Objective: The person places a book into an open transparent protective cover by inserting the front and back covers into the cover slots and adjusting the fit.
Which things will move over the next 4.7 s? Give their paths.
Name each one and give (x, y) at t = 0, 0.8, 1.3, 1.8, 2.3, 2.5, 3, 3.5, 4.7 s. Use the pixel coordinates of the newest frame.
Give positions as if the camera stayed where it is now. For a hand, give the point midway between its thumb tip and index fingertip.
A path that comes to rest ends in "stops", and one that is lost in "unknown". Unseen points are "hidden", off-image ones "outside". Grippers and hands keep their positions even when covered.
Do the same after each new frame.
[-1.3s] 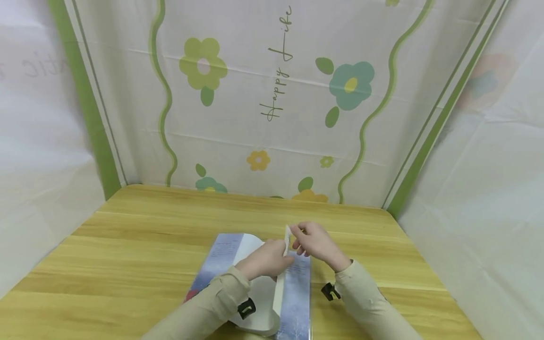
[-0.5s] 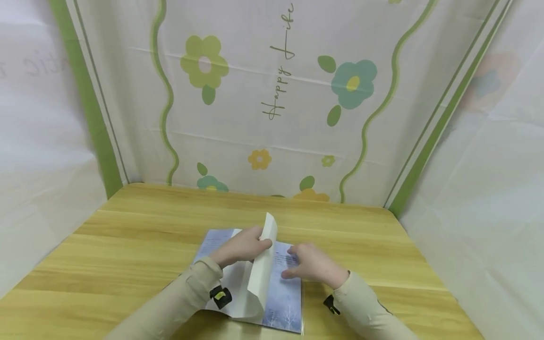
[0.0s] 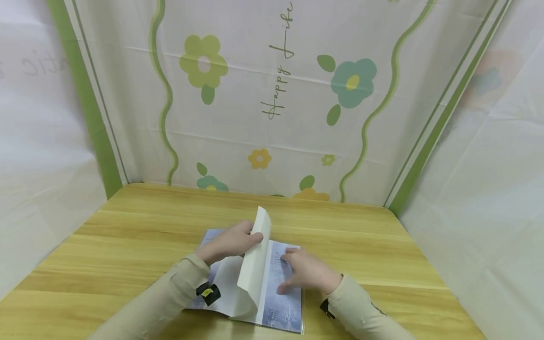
book with blue-purple cover: (251, 278) (242, 275) (240, 274) (241, 273) (243, 274) stops
left hand: (261, 240) (232, 231) (217, 232) (205, 241) (201, 250) (200, 255) (201, 261) (198, 259) (205, 254)

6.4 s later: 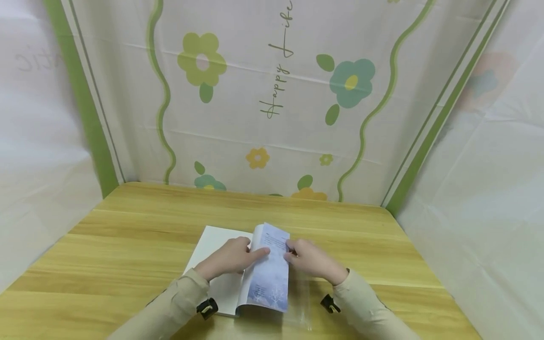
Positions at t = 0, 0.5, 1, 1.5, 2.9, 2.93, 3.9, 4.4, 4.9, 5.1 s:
book with blue-purple cover: (245, 271) (243, 271) (242, 273) (239, 272) (235, 271) stops
transparent plastic book cover: (298, 296) (298, 296) (298, 296) (283, 288) stops
left hand: (262, 256) (262, 258) (258, 257) (255, 259) (247, 261) (247, 262) (244, 269) stops
right hand: (287, 260) (277, 253) (275, 260) (282, 281) (280, 273) stops

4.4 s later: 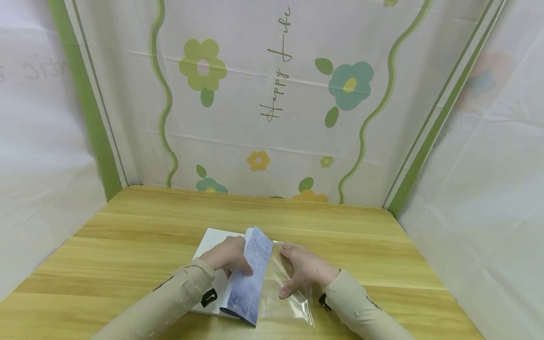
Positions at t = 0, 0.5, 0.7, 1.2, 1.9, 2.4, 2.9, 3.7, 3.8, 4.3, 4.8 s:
left hand: (247, 269) (247, 269) (246, 269) (243, 269) (244, 268) (248, 269) (249, 268) (251, 269) (252, 269) (248, 271) (253, 253)

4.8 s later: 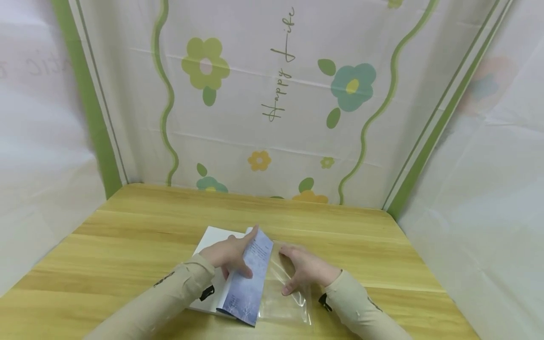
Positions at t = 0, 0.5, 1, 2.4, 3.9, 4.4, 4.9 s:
right hand: (282, 273) (281, 273) (280, 273) (281, 271) (278, 275) (275, 284) (276, 285)

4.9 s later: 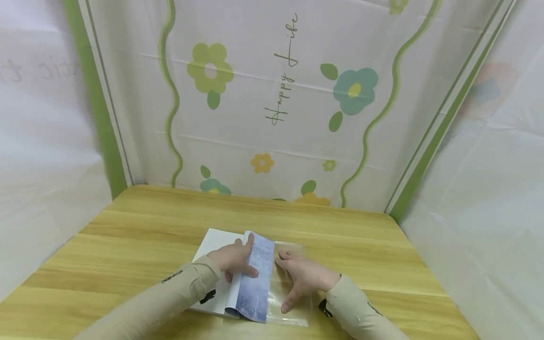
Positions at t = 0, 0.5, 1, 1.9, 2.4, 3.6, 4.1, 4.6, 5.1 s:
left hand: (254, 256) (253, 255) (258, 256) (253, 263) (254, 263) (252, 266) stops

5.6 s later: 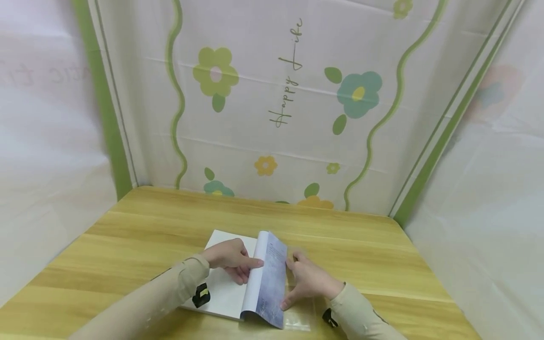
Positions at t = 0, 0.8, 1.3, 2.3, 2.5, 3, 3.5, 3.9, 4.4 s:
transparent plastic book cover: (292, 291) (292, 290) (293, 291) (300, 305) stops

